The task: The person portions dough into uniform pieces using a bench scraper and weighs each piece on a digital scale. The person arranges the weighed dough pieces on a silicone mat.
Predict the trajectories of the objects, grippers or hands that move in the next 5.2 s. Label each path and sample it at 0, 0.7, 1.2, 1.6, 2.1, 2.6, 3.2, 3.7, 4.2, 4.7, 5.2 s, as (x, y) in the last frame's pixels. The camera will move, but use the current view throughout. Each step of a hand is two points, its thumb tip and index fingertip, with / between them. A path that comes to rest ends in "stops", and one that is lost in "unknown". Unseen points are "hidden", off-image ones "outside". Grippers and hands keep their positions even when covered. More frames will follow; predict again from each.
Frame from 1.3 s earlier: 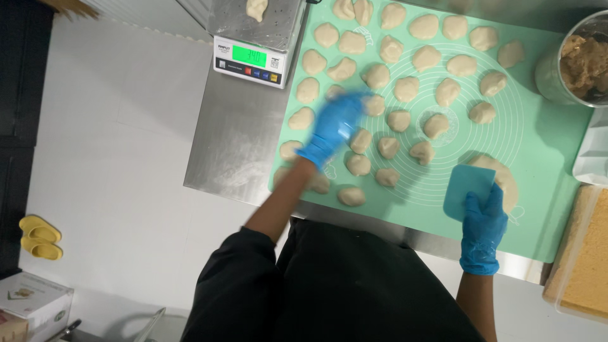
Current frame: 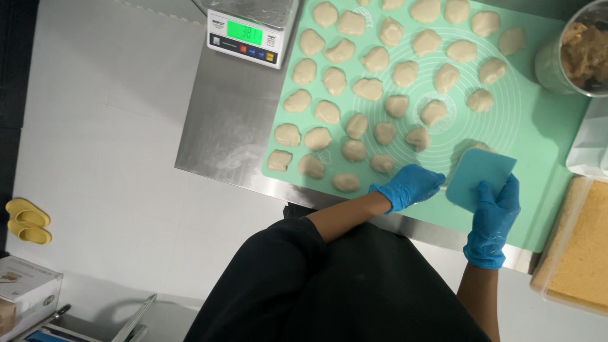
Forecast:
blue plastic bench scraper: (478, 179) outside outside (308, 89) (362, 162) (467, 198) (451, 157) outside (326, 97) (436, 193) (499, 224)
left hand: (437, 183)/(435, 183) outside outside (272, 89)/(272, 86) (354, 131)/(362, 128) (265, 63)/(262, 55) outside outside (292, 68)/(294, 63) (396, 141)/(396, 141) outside
right hand: (484, 183)/(495, 171) outside outside (302, 54)/(297, 45) (358, 128)/(359, 124) (486, 173)/(491, 179) (460, 148)/(457, 139) outside (323, 63)/(322, 55) (450, 161)/(450, 164) (507, 203)/(507, 210)

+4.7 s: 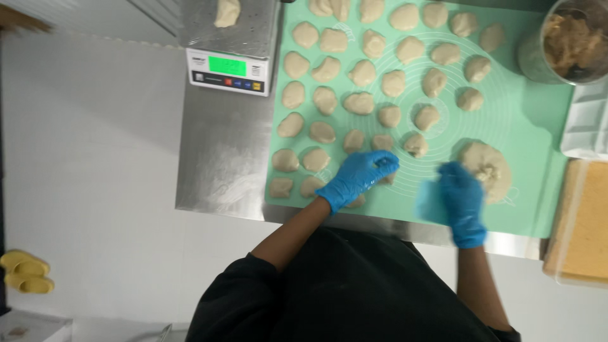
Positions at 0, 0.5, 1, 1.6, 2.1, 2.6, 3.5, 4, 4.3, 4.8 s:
blue plastic bench scraper: (433, 201) (493, 219) (502, 250) (513, 224) (488, 193) (518, 198) (455, 188) (474, 191) (501, 185) (522, 201)
irregular pale dough piece: (227, 12) (227, 12) (221, 9) (335, 115) (395, 171) (395, 171) (395, 171) (395, 171) (395, 171) hidden
oval pale dough piece: hidden hidden hidden hidden (475, 202) (483, 212) (248, 26) outside stops
left hand: (391, 161)/(390, 159) (212, 30)/(196, 3) (224, 9)/outside (428, 184)/(427, 173) (457, 204)/(458, 194) (464, 216)/(465, 208) (262, 31)/(247, 13) (234, 11)/outside (303, 75)/(310, 60) (460, 153)/(466, 146)
right hand: (442, 170)/(443, 172) (498, 199)/(499, 205) (505, 234)/(494, 233) (520, 226)/(525, 217) (491, 198)/(494, 198) (520, 200)/(522, 193) (459, 195)/(466, 177) (478, 197)/(485, 184) (511, 193)/(527, 178) (516, 211)/(555, 194)

